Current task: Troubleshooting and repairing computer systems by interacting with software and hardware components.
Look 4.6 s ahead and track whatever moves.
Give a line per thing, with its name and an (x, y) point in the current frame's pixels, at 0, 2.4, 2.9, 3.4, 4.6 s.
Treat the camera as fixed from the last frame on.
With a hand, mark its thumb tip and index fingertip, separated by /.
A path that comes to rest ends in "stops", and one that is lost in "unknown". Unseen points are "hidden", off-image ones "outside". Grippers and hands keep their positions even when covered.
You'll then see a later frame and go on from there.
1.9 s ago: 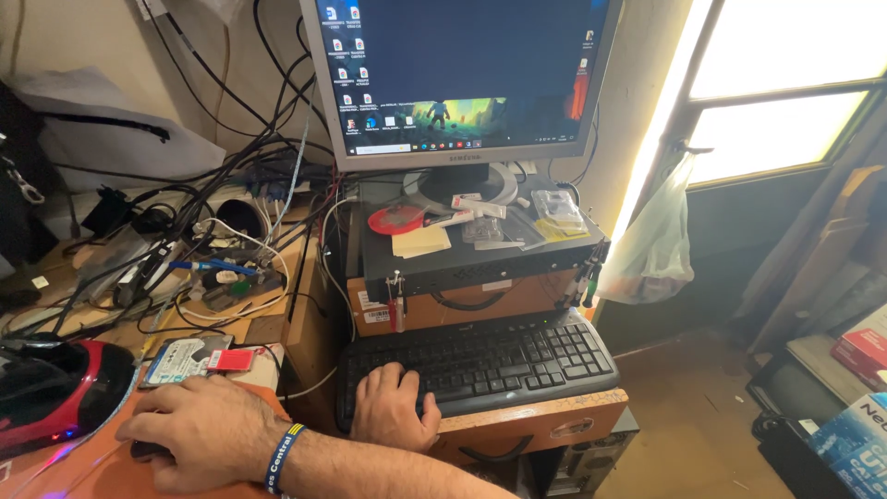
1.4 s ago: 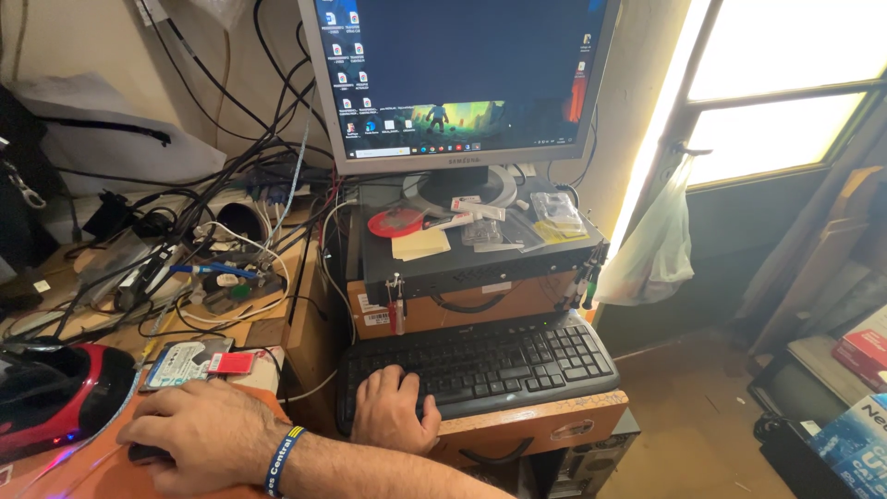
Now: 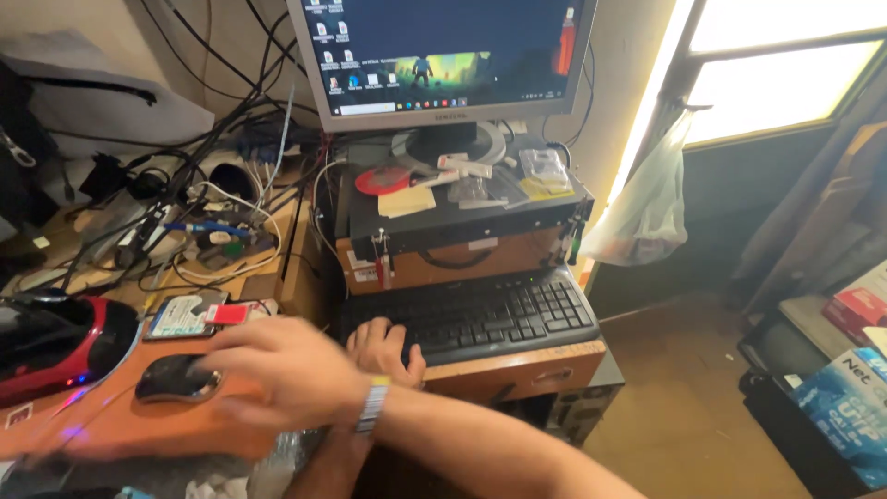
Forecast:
right hand: (215, 404)/(202, 366) outside unknown

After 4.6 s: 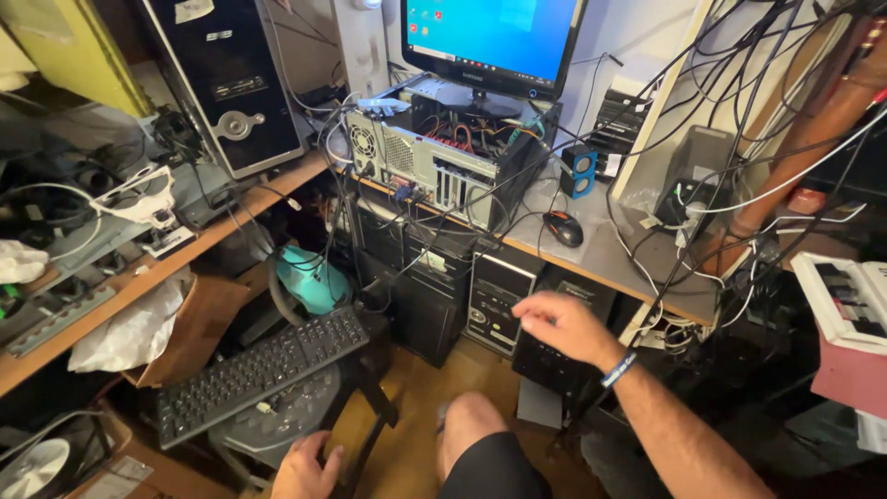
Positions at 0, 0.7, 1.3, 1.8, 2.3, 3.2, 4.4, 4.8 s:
left hand: (342, 448)/(329, 428) (276, 274)/(273, 269) (219, 240)/(211, 241) (223, 225)/(210, 248) (203, 215)/(203, 241) (201, 220)/(200, 245) (196, 222)/(194, 245) (206, 223)/(199, 247)
right hand: (525, 321)/(514, 314) (548, 227)/(551, 209) (541, 226)/(542, 208) (544, 223)/(544, 206) (544, 224)/(546, 209) (543, 224)/(542, 208) (541, 223)/(546, 203) (543, 221)/(547, 203)

